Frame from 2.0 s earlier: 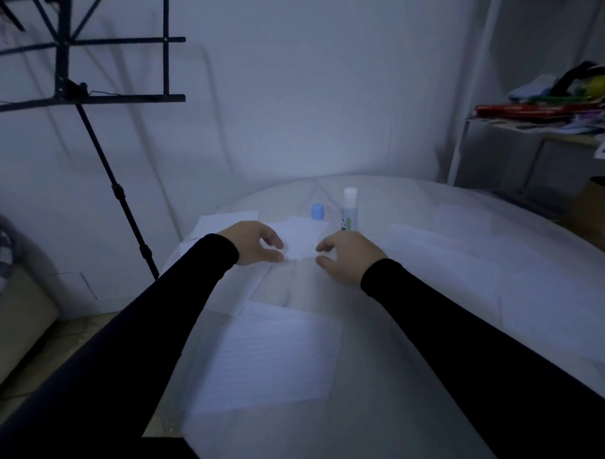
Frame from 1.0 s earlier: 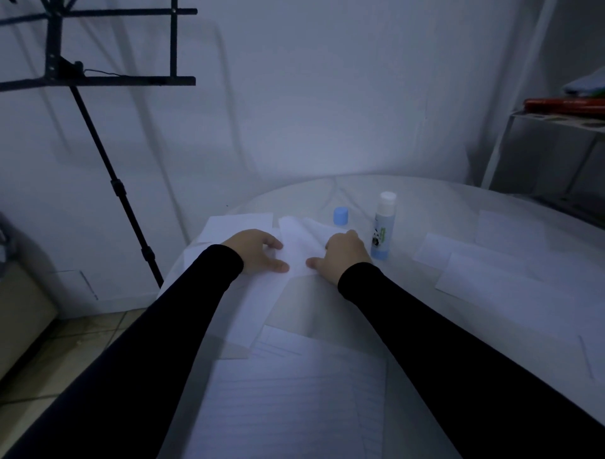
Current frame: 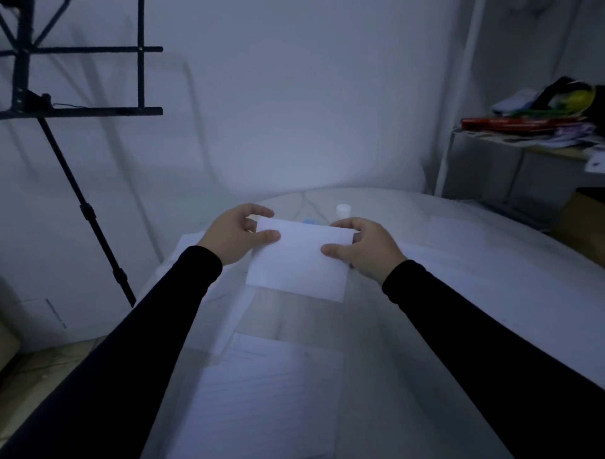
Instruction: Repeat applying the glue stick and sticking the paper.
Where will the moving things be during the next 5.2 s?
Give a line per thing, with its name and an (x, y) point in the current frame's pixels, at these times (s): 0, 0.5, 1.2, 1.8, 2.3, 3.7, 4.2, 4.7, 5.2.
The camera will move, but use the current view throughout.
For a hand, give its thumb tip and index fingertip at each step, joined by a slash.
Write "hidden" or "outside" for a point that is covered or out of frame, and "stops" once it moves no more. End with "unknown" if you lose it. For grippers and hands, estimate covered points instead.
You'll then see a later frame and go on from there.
blue and white glue stick: (343, 214) (343, 214) (349, 231) (356, 246) (375, 251) (378, 263) (363, 266) (334, 271) (308, 276)
plain white paper piece: (301, 259) (361, 313) (358, 315) (350, 313) (346, 317) stops
left hand: (278, 235)/(273, 220) (340, 294)/(329, 277) (356, 234)/(347, 226) (361, 240)/(343, 213) (371, 244)/(373, 221) (375, 253)/(386, 224) (359, 258)/(370, 229) (326, 264)/(342, 236) (305, 270)/(313, 240)
right hand: (322, 247)/(330, 230) (391, 304)/(393, 275) (387, 315)/(384, 292) (379, 321)/(372, 302) (379, 323)/(369, 302) (379, 323)/(370, 303) (380, 324)/(373, 303) stops

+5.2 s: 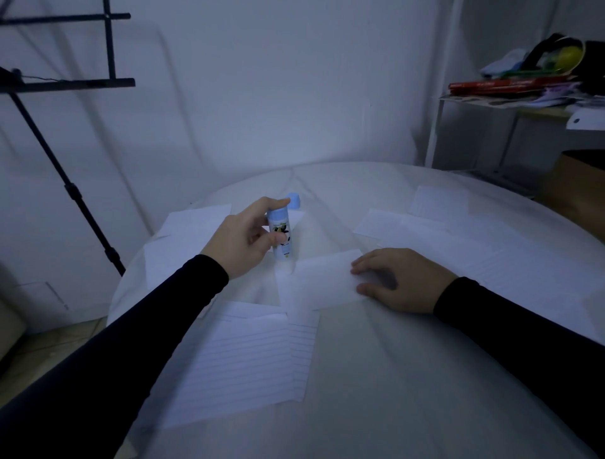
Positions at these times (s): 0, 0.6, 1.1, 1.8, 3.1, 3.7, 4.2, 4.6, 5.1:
blue and white glue stick: (281, 238) (296, 232) (357, 250) (297, 239) (310, 239) (306, 224) (297, 192) (322, 222) (336, 239)
plain white paper piece: (323, 282) (329, 275) (343, 269) (343, 269) (343, 269) (343, 269) (343, 269) (343, 269) (329, 272)
left hand: (281, 235)/(288, 206) (305, 229)/(302, 188) (364, 249)/(369, 210) (307, 234)/(308, 205) (320, 235)/(323, 204) (309, 219)/(313, 190) (301, 185)/(292, 153) (332, 215)/(329, 181) (346, 235)/(347, 202)
right hand: (358, 288)/(352, 271) (356, 280)/(349, 272) (374, 284)/(356, 276) (337, 276)/(327, 273) (328, 283)/(330, 269) (328, 284)/(330, 270) (330, 269)/(328, 257) (378, 274)/(358, 269) (361, 271)/(355, 258)

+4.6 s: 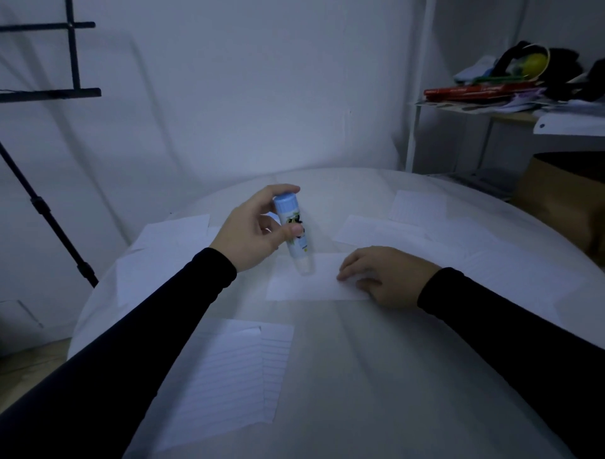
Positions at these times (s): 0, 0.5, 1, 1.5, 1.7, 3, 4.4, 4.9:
blue and white glue stick: (294, 232) (308, 250) (324, 265) (311, 262) (298, 260) (238, 229) (302, 229) (327, 229)
plain white paper piece: (320, 277) (301, 284) (296, 285) (296, 285) (296, 285) (296, 285) (327, 305) (325, 304)
left hand: (304, 225)/(300, 190) (318, 245)/(319, 211) (333, 263)/(340, 227) (317, 259)/(329, 223) (306, 257)/(316, 220) (246, 222)/(244, 183) (306, 227)/(306, 189) (332, 224)/(330, 197)
right hand: (355, 282)/(336, 278) (339, 280)/(333, 267) (330, 287)/(329, 277) (331, 288)/(329, 276) (332, 287)/(330, 275) (333, 287)/(330, 275) (336, 301)/(302, 287) (323, 310)/(302, 286)

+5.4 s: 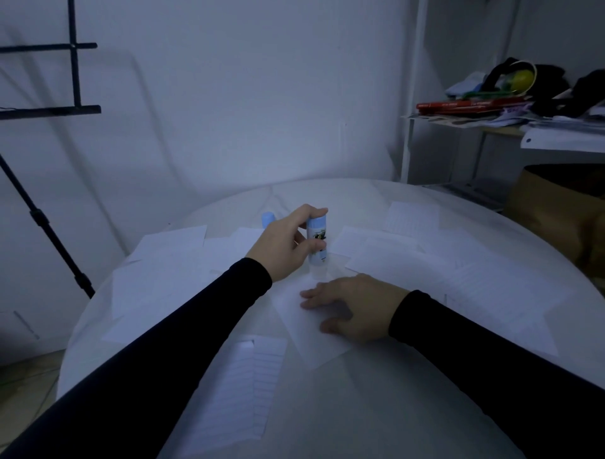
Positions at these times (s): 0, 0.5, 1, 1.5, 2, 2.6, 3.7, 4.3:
blue and white glue stick: (318, 245) (300, 251) (277, 258) (264, 260) (254, 246) (266, 235) stops
plain white paper piece: (320, 317) (320, 317) (320, 317) (320, 317) (320, 317) (311, 308) (320, 306) (318, 306)
lined paper piece: (399, 265) (399, 265) (399, 265) (399, 265) (399, 265) (399, 265) (387, 270) (380, 259)
left hand: (321, 240)/(324, 214) (304, 246)/(309, 220) (283, 254)/(283, 230) (272, 265)/(264, 231) (245, 250)/(248, 236) (273, 239)/(260, 230) (318, 307)/(315, 290) (320, 305)/(307, 290)
right hand: (316, 323)/(296, 298) (319, 323)/(296, 299) (319, 324)/(297, 301) (319, 324)/(297, 299) (316, 322)/(297, 297) (305, 313)/(294, 288) (364, 269)/(374, 258) (372, 259)/(372, 243)

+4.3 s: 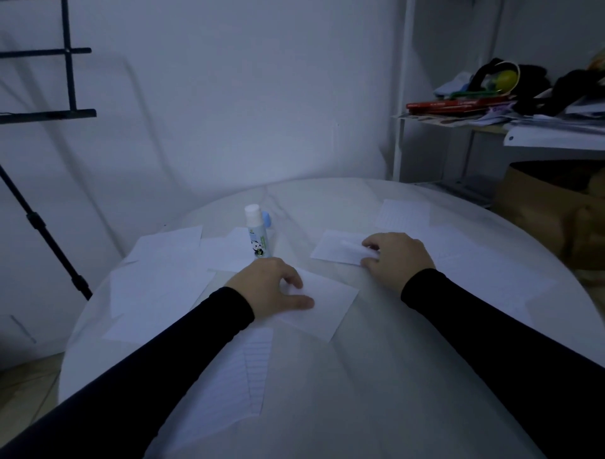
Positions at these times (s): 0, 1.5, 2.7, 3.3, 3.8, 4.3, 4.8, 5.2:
plain white paper piece: (312, 301) (298, 323) hidden hidden hidden hidden hidden hidden
lined paper piece: (371, 254) (303, 294) (300, 302) (296, 297) (297, 298) stops
left hand: (314, 300)/(301, 286) (271, 281)/(262, 276) (289, 286)/(291, 271) (294, 302)/(299, 276) (274, 303)/(278, 276) (278, 314)/(288, 286) (277, 309)/(284, 277) (276, 311)/(281, 262)
right hand: (364, 255)/(364, 239) (333, 283)/(338, 273) (305, 289)/(313, 269) (299, 308)/(299, 280) (314, 302)/(323, 273) (319, 308)/(314, 279) (326, 314)/(322, 272) (326, 315)/(325, 270)

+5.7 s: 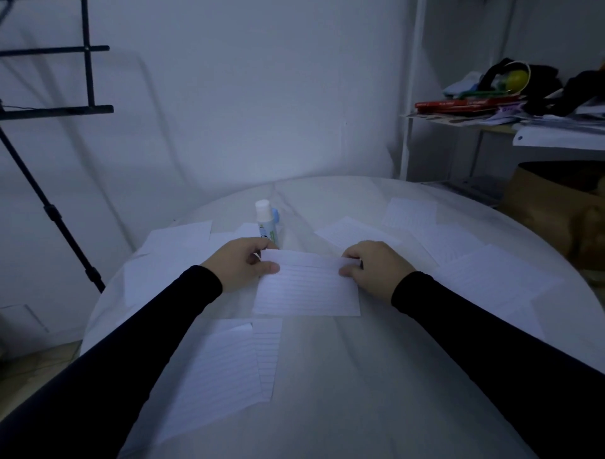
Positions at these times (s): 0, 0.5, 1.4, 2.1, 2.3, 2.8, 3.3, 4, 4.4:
lined paper piece: (308, 284) (267, 285) (257, 334) (262, 336) stops
plain white paper piece: (161, 298) (161, 298) (161, 298) (181, 295) (182, 291) (186, 283) (312, 254) (325, 286) (323, 275)
left hand: (276, 265)/(278, 259) (233, 275)/(229, 255) (190, 336)/(206, 300) (204, 299)/(196, 278) (203, 297)/(196, 280) (234, 264)/(234, 258) (308, 249)/(307, 244) (274, 249)/(252, 237) (280, 230)/(274, 227)
right hand: (340, 268)/(341, 264) (301, 263)/(300, 260) (264, 316)/(264, 284) (217, 355)/(228, 316) (218, 355)/(227, 317) (255, 262)/(252, 224) (336, 238)/(336, 243) (332, 289)/(340, 276) (330, 281)/(341, 266)

